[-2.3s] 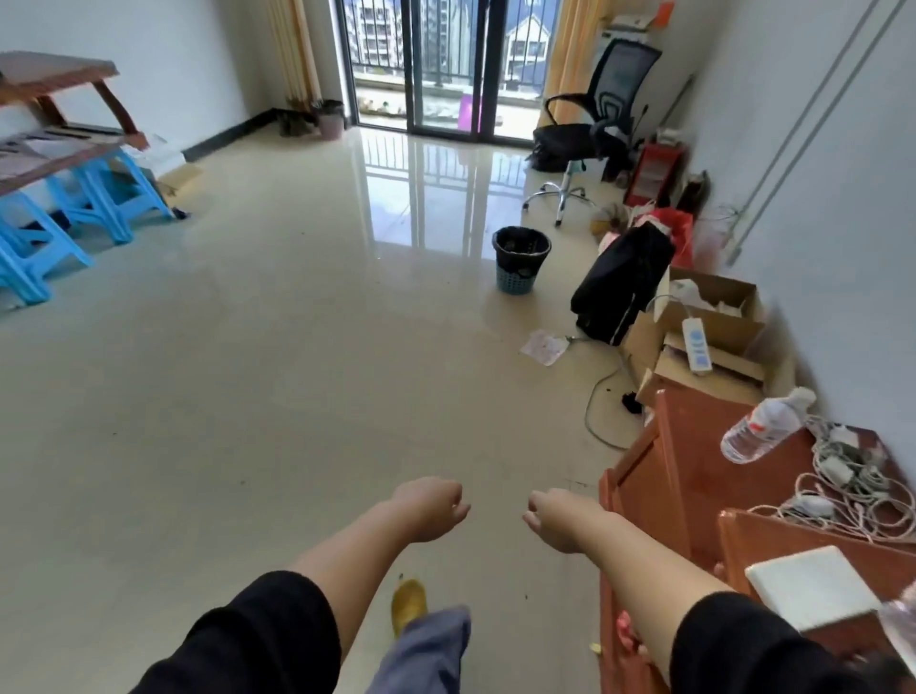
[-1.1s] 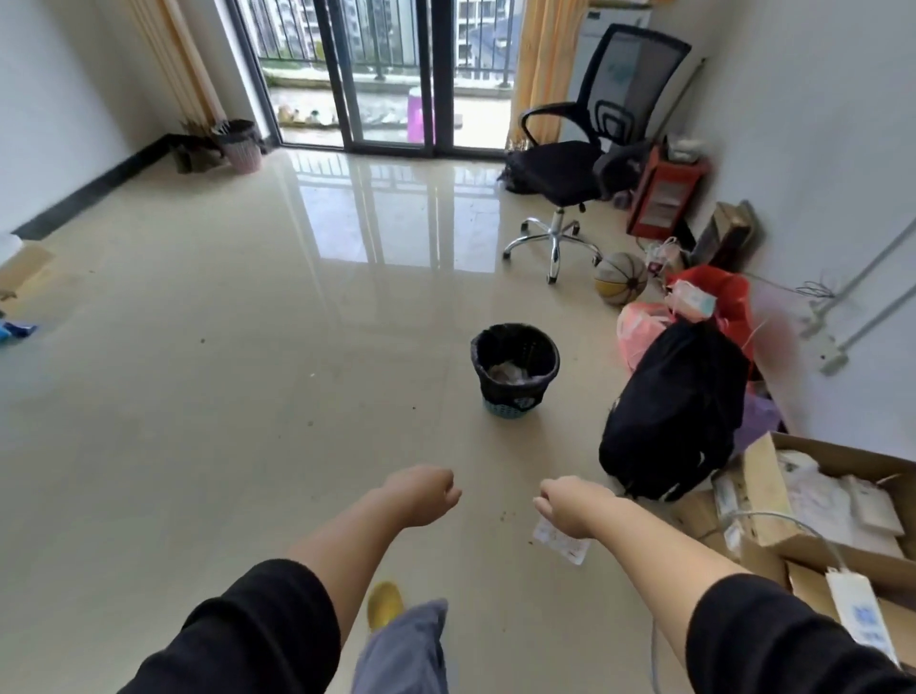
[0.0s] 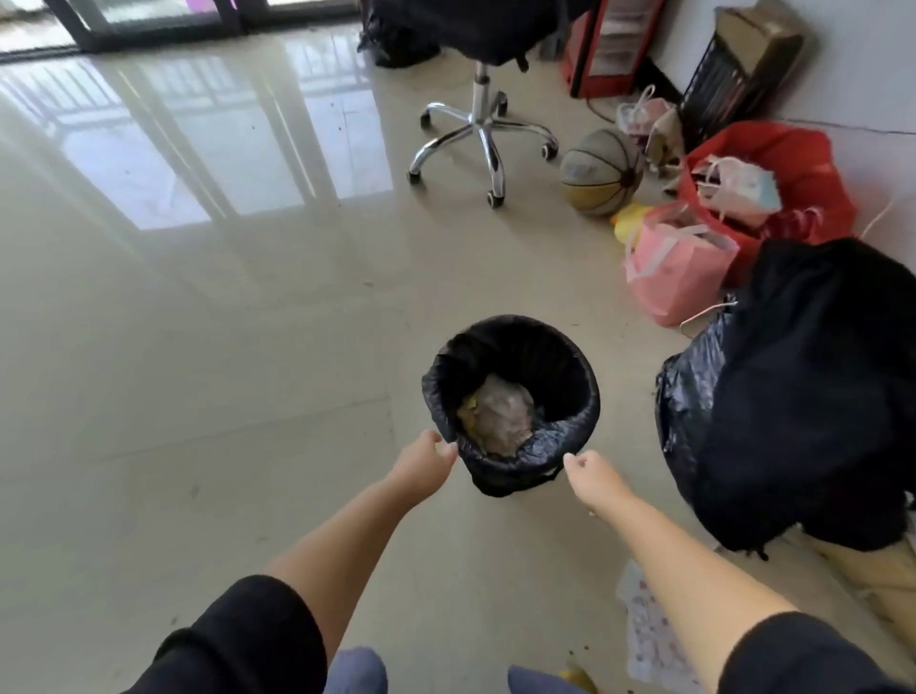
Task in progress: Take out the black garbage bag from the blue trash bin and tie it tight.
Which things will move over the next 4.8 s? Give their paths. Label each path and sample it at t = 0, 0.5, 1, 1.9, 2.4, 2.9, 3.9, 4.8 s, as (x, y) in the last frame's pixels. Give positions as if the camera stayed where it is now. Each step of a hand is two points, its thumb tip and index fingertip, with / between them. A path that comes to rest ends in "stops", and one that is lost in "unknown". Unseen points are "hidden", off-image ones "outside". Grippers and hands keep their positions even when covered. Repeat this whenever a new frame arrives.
black garbage bag: (511, 401) (503, 393) (463, 395) (456, 404) (447, 390) (452, 404) (438, 428) (438, 434)
blue mesh trash bin: (510, 415) (501, 402) (459, 423) (420, 483) stops
left hand: (454, 442)/(439, 440) (441, 399)/(449, 393) (397, 403)/(405, 419) (384, 399)/(384, 396) (436, 436)/(458, 404) (408, 367)/(414, 365) (422, 366)/(422, 374) (398, 386)/(400, 369)
right hand: (566, 454)/(572, 480) (572, 416)/(583, 411) (533, 384)/(540, 383) (549, 402)/(544, 381) (436, 424)/(434, 406) (495, 420)/(492, 430) (453, 427)/(436, 418) (435, 403)/(436, 408)

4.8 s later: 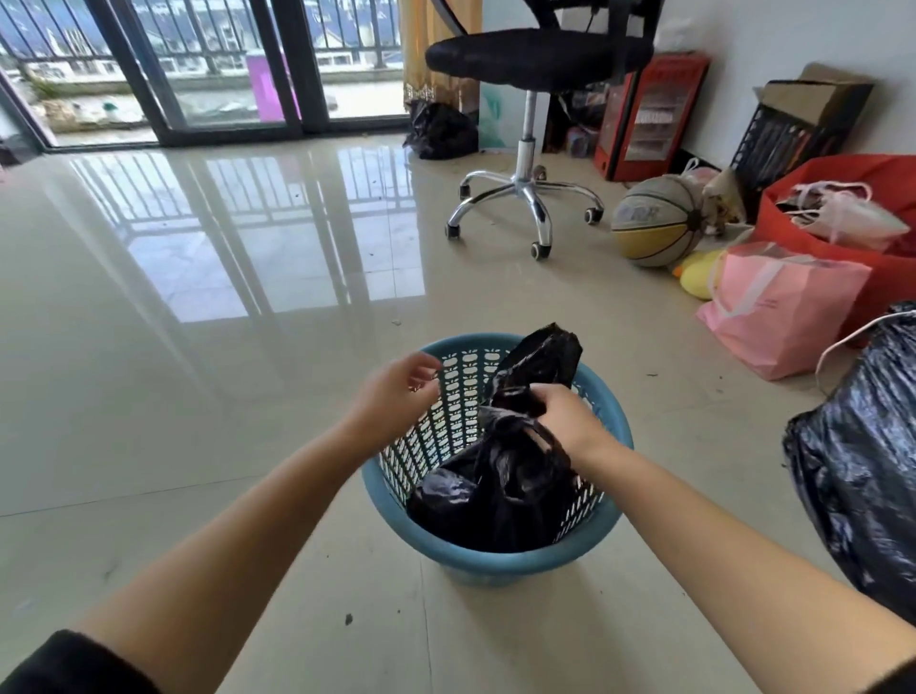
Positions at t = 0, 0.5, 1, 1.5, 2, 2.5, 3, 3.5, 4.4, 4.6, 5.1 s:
black garbage bag: (501, 465) (549, 424) (623, 360) (583, 555) (583, 530) (520, 544) (521, 526) (512, 524) (510, 538) (509, 526) (496, 539)
blue mesh trash bin: (494, 461) (451, 449) (435, 359) (436, 347) stops
left hand: (438, 384)/(442, 364) (366, 446)/(365, 446) (416, 376)/(418, 385) (567, 473)/(539, 482) (458, 318)/(462, 313) (564, 364)/(578, 334) (535, 375)/(554, 374) (522, 359)/(516, 361) (525, 405)/(555, 408) (495, 397)/(505, 409) (346, 495)/(333, 502)

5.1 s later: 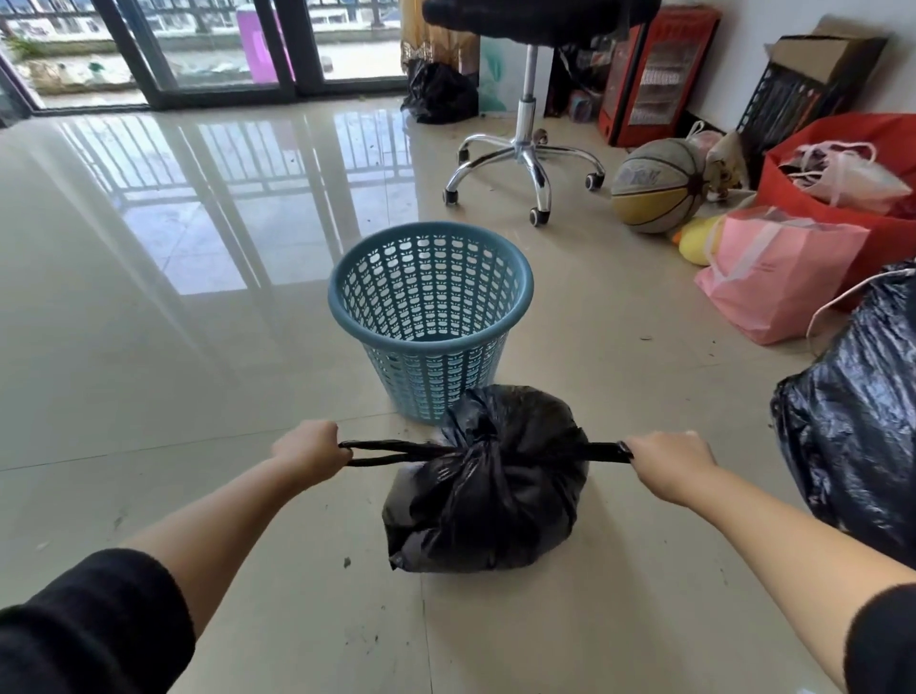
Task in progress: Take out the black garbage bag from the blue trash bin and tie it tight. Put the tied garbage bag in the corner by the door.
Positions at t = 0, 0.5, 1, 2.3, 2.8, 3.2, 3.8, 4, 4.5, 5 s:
black garbage bag: (487, 486) (480, 494) (481, 508) (551, 476) hidden hidden hidden hidden hidden hidden
left hand: (342, 445)/(330, 451) (410, 393)/(426, 396) (519, 399)/(531, 404) (533, 402)/(513, 407) unknown
right hand: (644, 444)/(630, 453) (597, 378)/(581, 391) (510, 381)/(493, 385) (601, 412)/(619, 419) unknown

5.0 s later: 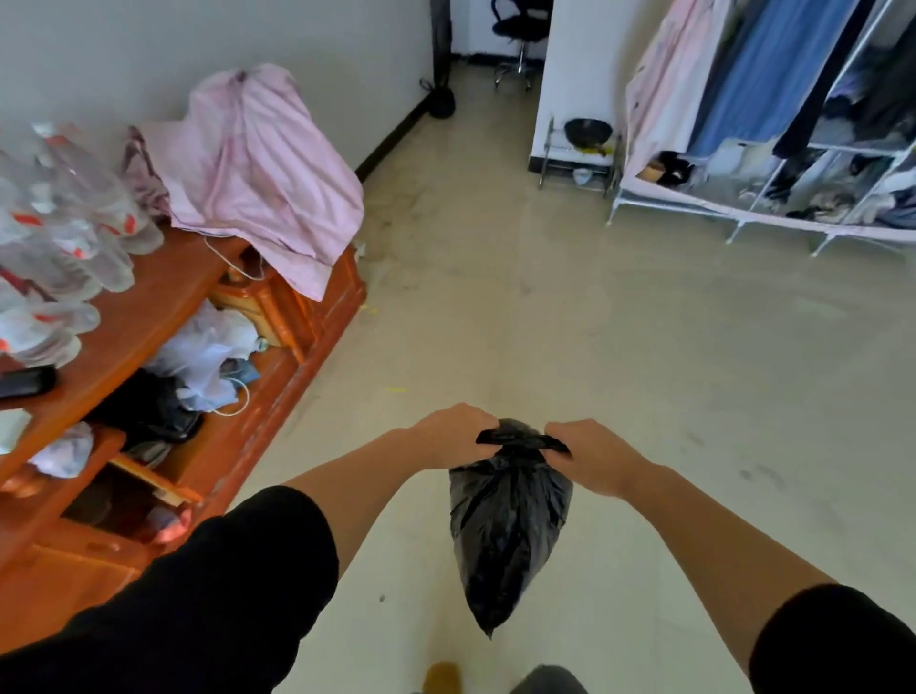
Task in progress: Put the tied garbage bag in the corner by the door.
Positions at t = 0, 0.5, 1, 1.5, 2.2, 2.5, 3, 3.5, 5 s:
black garbage bag: (508, 522) (581, 323) (563, 228) (523, 149) (478, 90) (458, 65) (466, 47) (453, 34) (425, 98)
left hand: (500, 442)/(484, 448) (560, 254)/(554, 253) (550, 162)/(546, 158) (515, 94)/(509, 93) (466, 43)/(463, 38) (454, 24)/(450, 17) (454, 6)/(451, 6) outside/(443, 0) (407, 52)/(408, 50)
right hand: (542, 446)/(558, 456) (597, 244)/(614, 239) (576, 156)/(587, 156) (534, 91)/(542, 87) (482, 42)/(487, 39) (468, 24)/(472, 18) (464, 4)/(469, 5) outside/(457, 1) (424, 77)/(429, 73)

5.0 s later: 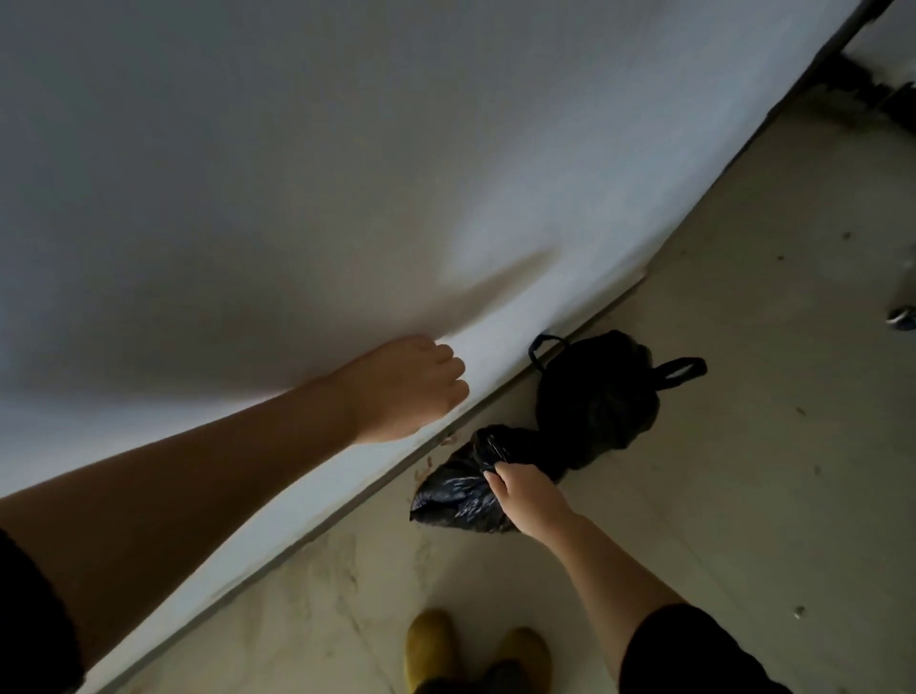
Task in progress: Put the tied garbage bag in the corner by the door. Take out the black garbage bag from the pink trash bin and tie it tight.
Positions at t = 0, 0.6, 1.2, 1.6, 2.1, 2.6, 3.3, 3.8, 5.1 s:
left hand: (403, 394)/(410, 401) (473, 410)/(486, 391) outside/(253, 634) unknown
right hand: (487, 468)/(506, 491) (522, 494)/(525, 438) outside/(451, 560) unknown

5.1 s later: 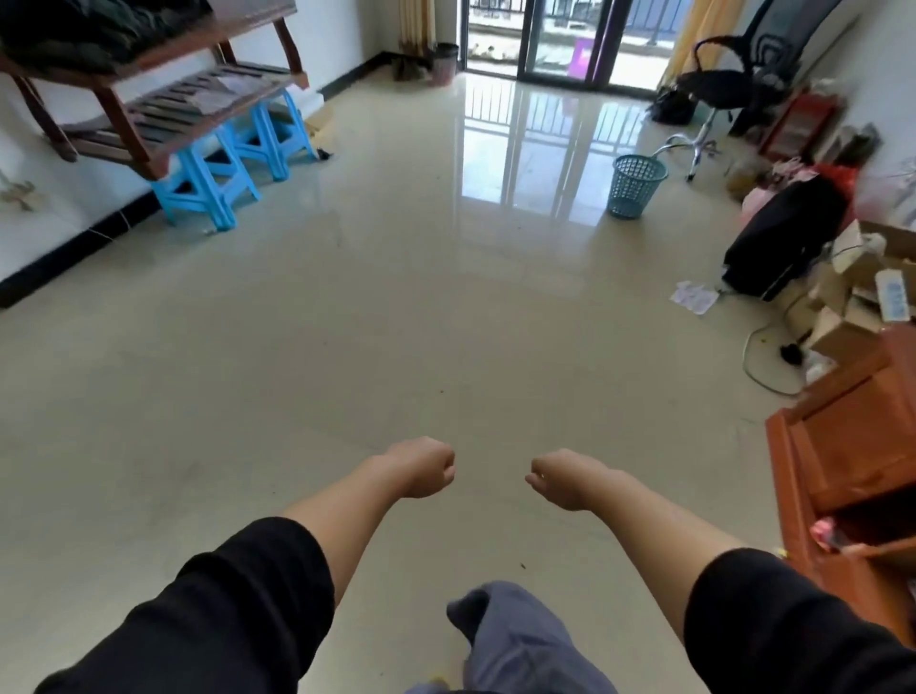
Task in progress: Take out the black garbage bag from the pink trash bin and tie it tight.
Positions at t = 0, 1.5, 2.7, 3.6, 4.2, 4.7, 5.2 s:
left hand: (451, 462)/(441, 470) (439, 108)/(433, 118) (439, 24)/(435, 33) outside outside outside (439, 44)/(438, 45)
right hand: (533, 469)/(542, 475) (472, 112)/(478, 122) (461, 27)/(466, 35) outside/(448, 1) outside outside (454, 42)/(457, 47)

